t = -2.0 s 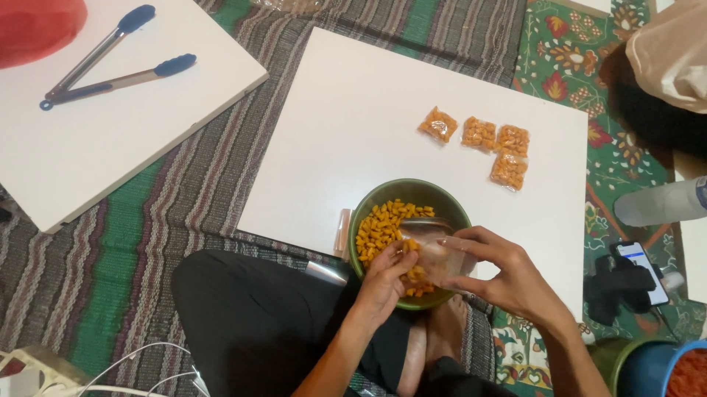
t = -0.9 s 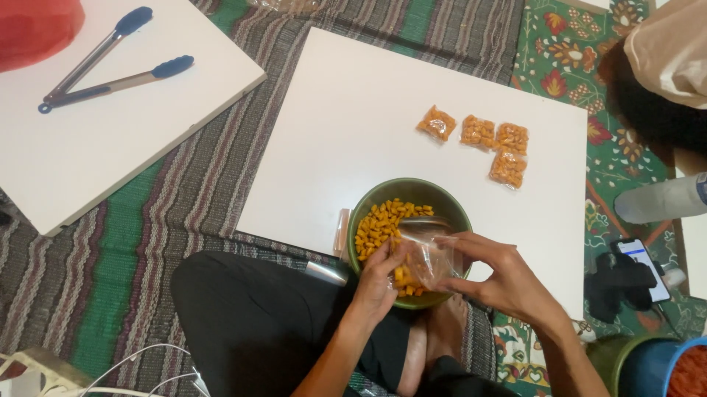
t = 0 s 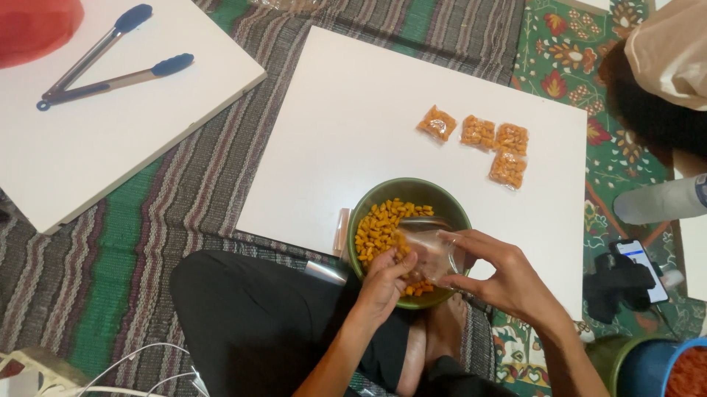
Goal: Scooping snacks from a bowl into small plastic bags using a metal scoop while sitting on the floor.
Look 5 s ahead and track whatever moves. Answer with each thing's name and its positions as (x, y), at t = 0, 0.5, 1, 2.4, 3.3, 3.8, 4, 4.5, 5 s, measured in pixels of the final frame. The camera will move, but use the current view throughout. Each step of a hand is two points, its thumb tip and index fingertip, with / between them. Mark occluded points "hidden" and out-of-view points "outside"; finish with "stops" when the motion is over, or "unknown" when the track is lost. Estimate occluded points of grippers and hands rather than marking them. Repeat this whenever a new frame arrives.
small clear plastic snack bag: (428, 254) (423, 262) (416, 257) (367, 253) (402, 255) (413, 259) (417, 259) (418, 261) (425, 262)
metal scoop: (426, 227) (426, 227) (426, 227) (430, 252) (481, 246) (495, 227) (447, 250) (421, 234) (421, 234)
left hand: (413, 251)/(421, 247) (414, 258)/(420, 242) (408, 254)/(419, 248) (342, 233)/(365, 239) (394, 255)/(402, 246) (401, 262)/(406, 247) (402, 263)/(404, 254) (418, 267)/(421, 253) (419, 268)/(418, 262)
right hand: (442, 290)/(437, 240) (441, 284)/(436, 267) (431, 277)/(428, 268) (467, 245)/(454, 229) (535, 230)/(537, 217) (549, 225)/(551, 200) (460, 248)/(471, 220) (428, 267)/(424, 264) (438, 265)/(433, 260)

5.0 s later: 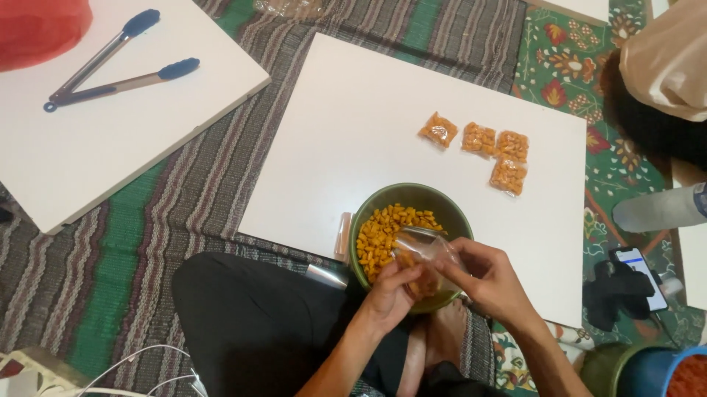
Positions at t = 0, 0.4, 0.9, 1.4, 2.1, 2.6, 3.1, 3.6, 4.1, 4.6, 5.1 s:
left hand: (419, 270)/(418, 264) (415, 261)/(417, 261) (425, 274)/(425, 249) (426, 273)/(424, 250) (411, 255)/(422, 246) (393, 246)/(424, 250) (408, 257)/(418, 249) (402, 251)/(416, 250) (402, 255)/(417, 251) (415, 262)/(422, 258) (396, 246)/(417, 247)
right hand: (438, 268)/(434, 263) (442, 263)/(440, 261) (441, 264)/(438, 261) (448, 259)/(445, 258) (446, 263)/(444, 259) (444, 274)/(448, 261) (464, 254)/(460, 249) (473, 279)/(446, 263) (434, 293)/(436, 253) (435, 296)/(437, 259) (443, 283)/(439, 277)

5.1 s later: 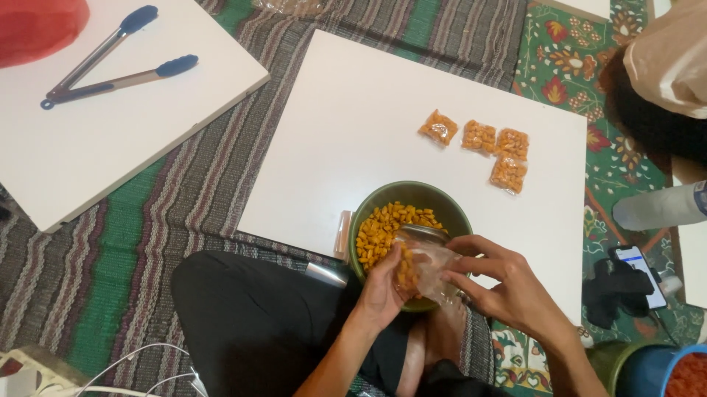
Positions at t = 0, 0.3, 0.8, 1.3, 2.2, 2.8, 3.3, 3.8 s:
small clear plastic snack bag: (424, 270) (421, 269) (420, 266) (382, 261) (366, 257) (363, 254) (356, 244) (399, 248)
metal scoop: (423, 235) (423, 235) (423, 235) (427, 247) (438, 276) (434, 246) (441, 251) (490, 244)
left hand: (396, 245)/(418, 245) (400, 244)/(419, 244) (396, 245)/(411, 242) (353, 226)/(369, 230) (336, 231)/(355, 230) (331, 228)/(350, 228) (327, 227)/(350, 221) (386, 245)/(385, 226)
right hand: (443, 282)/(440, 276) (435, 296)/(430, 262) (440, 287)/(442, 277) (450, 265)/(464, 238) (466, 273)/(449, 251) (457, 250)/(446, 227) (472, 245)/(467, 232) (524, 243)/(531, 229)

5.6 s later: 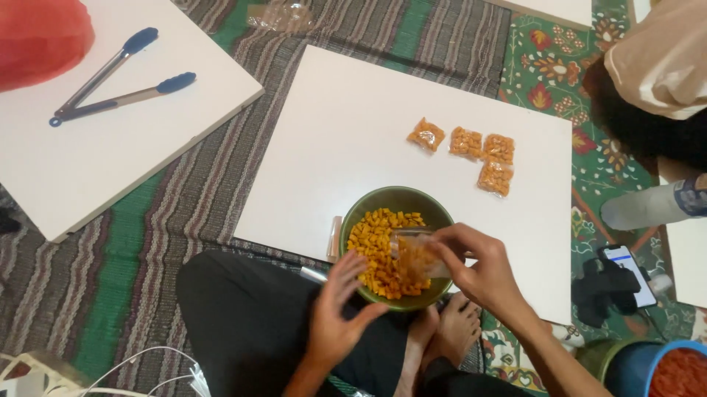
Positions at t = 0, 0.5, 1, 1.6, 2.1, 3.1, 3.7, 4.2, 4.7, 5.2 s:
small clear plastic snack bag: (418, 256) (438, 229) (428, 285) (403, 250) (387, 236) (420, 245) (402, 263) (399, 251) (410, 248) (401, 255)
right hand: (433, 249)/(427, 244) (476, 229)/(463, 218) (429, 275)/(423, 283) (409, 247)/(411, 252) (404, 246)/(397, 238) (440, 245)/(434, 235) (414, 250)/(411, 239) (413, 265)/(416, 244) (424, 260)/(433, 238) (431, 253)/(441, 236)

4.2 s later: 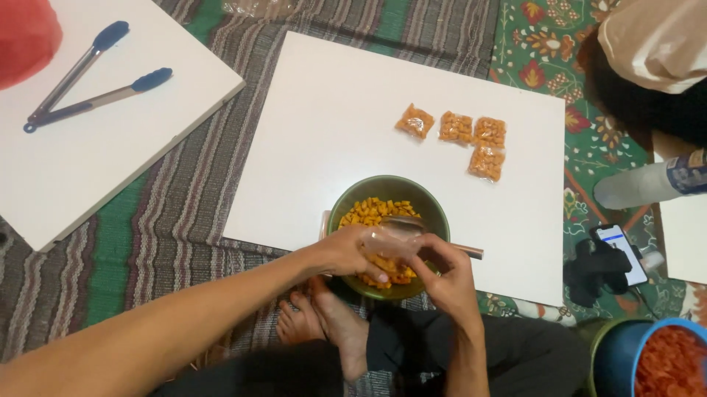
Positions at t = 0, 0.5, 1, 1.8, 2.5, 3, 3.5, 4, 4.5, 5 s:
small clear plastic snack bag: (389, 249) (400, 245) (390, 253) (386, 249) (395, 247) (393, 242) (385, 255) (385, 251) (388, 241) (380, 237)
left hand: (391, 287)/(398, 250) (374, 270)/(385, 254) (382, 278)/(393, 252) (374, 285)/(385, 236) (395, 240)/(392, 241) (378, 238)/(386, 230) (388, 277)/(390, 232) (386, 275)/(388, 240) (369, 232)/(379, 211) (357, 219)/(370, 214)
right hand: (404, 262)/(405, 242) (413, 259)/(422, 236) (419, 253)/(429, 235) (409, 248)/(406, 242) (406, 252)/(407, 243) (408, 250)/(413, 241) (407, 250)/(402, 247) (414, 253)/(397, 247) (406, 267)/(403, 234) (425, 223)/(436, 217)

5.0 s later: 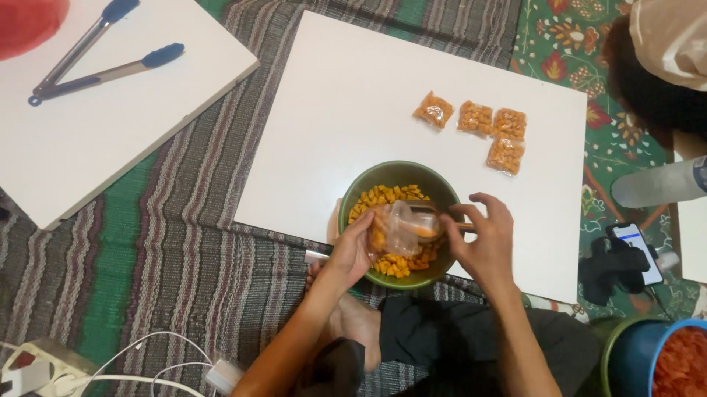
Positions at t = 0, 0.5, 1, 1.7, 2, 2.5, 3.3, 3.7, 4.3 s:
small clear plastic snack bag: (393, 230) (370, 238) (373, 225) (386, 221) (389, 221) (385, 220) (388, 238) (392, 235) (394, 233)
metal scoop: (419, 222) (408, 225) (436, 228) (462, 203) (464, 201) (449, 200) (433, 214) (429, 216) (421, 225)
left hand: (371, 211)/(384, 207) (353, 223)/(365, 207) (357, 220)/(350, 201) (373, 222)/(373, 203) (376, 223)/(379, 207) (376, 224)/(374, 207) (384, 226)/(390, 210) (387, 231)/(393, 211) (390, 231)/(393, 206)
right hand: (442, 217)/(454, 211) (431, 224)/(428, 215) (466, 226)/(470, 217) (499, 195)/(505, 172) (500, 194)/(510, 169) (486, 191)/(487, 170) (466, 204)/(463, 183) (467, 213)/(461, 186) (449, 232)/(457, 220)

